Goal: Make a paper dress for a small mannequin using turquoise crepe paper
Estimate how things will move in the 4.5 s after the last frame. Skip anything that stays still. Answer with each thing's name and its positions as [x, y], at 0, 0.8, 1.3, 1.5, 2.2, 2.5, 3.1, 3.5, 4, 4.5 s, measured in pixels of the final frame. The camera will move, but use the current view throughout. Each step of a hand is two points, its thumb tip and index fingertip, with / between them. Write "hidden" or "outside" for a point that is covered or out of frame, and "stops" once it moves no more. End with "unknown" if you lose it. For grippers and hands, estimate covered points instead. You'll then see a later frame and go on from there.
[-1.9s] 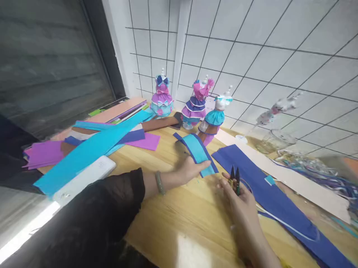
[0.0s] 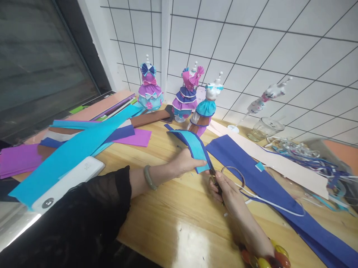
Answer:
right hand: [215, 172]/[206, 174] [214, 172]/[207, 176] [214, 171]/[208, 176] [215, 172]/[207, 176] [215, 171]/[207, 177] [215, 171]/[207, 177] [214, 171]/[207, 176] [215, 171]/[208, 176] [215, 171]/[210, 179] [215, 170]/[215, 189]

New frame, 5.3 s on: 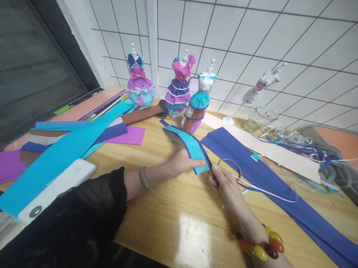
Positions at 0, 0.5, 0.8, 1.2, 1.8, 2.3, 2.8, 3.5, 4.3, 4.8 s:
small black thread snips: [213, 173] [212, 171] [211, 170] [212, 172] [212, 174] [212, 173] [212, 166] [214, 164] [213, 170] [213, 178]
left hand: [208, 163]/[205, 155] [206, 162]/[205, 154] [205, 160]/[204, 151] [206, 165]/[206, 150] [209, 172]/[209, 152] [210, 172]/[208, 149] [210, 171]/[210, 155] [206, 168]/[209, 152] [203, 151]/[199, 146] [205, 156]/[201, 151]
right hand: [211, 164]/[214, 182] [211, 164]/[212, 179] [211, 164]/[205, 173] [211, 164]/[213, 181] [210, 164]/[206, 168] [210, 164]/[204, 166] [213, 162]/[207, 165] [207, 167]/[209, 174] [214, 162]/[213, 181] [210, 164]/[209, 182]

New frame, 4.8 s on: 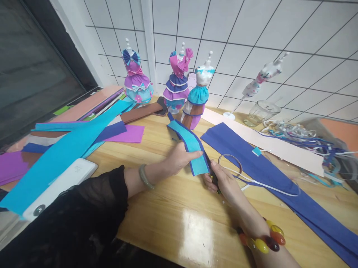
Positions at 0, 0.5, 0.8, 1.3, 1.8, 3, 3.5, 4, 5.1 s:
turquoise crepe paper strip with navy edges: [191, 142] [192, 144] [193, 145] [193, 146] [193, 146] [193, 147] [194, 147] [194, 148] [195, 152]
left hand: [204, 152]/[201, 148] [204, 154]/[201, 149] [205, 156]/[202, 152] [205, 157]/[202, 152] [206, 157]/[202, 153] [206, 157]/[202, 153] [207, 159]/[204, 152] [209, 162]/[205, 152] [205, 156]/[201, 152]
right hand: [210, 160]/[209, 178] [209, 160]/[205, 169] [209, 160]/[206, 167] [209, 160]/[207, 167] [209, 160]/[206, 166] [209, 160]/[204, 163] stops

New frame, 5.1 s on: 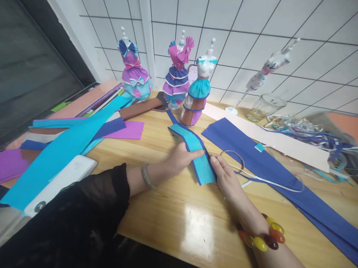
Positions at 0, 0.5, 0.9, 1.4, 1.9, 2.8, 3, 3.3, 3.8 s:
turquoise crepe paper strip with navy edges: [196, 148] [196, 149] [196, 148] [196, 150] [198, 153] [196, 154] [198, 157] stops

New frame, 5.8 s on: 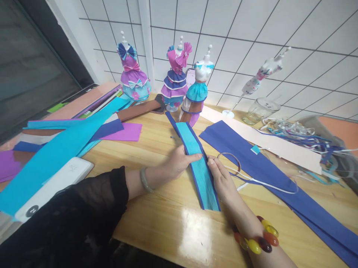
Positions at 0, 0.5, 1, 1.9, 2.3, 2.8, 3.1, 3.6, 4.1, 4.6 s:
turquoise crepe paper strip with navy edges: [197, 163] [198, 163] [197, 163] [197, 164] [198, 166] [198, 165] [198, 165] [199, 169] [199, 169] [200, 173]

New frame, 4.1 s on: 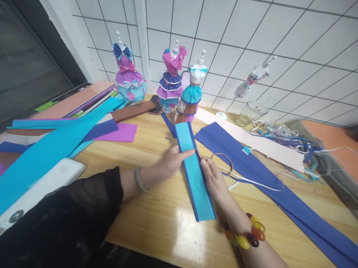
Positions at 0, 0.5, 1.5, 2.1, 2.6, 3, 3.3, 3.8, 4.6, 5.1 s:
turquoise crepe paper strip with navy edges: [194, 170] [194, 173] [195, 175] [197, 181] [197, 182] [195, 182] [197, 190] [198, 190] [196, 191] [198, 196]
left hand: [196, 152]/[194, 150] [197, 156]/[195, 152] [197, 153]/[195, 152] [198, 157]/[199, 156] [198, 157]/[199, 156] [196, 152]/[195, 151] [198, 157]/[198, 156] [199, 158]/[199, 156] [196, 153]/[195, 153] [197, 157]/[196, 158]

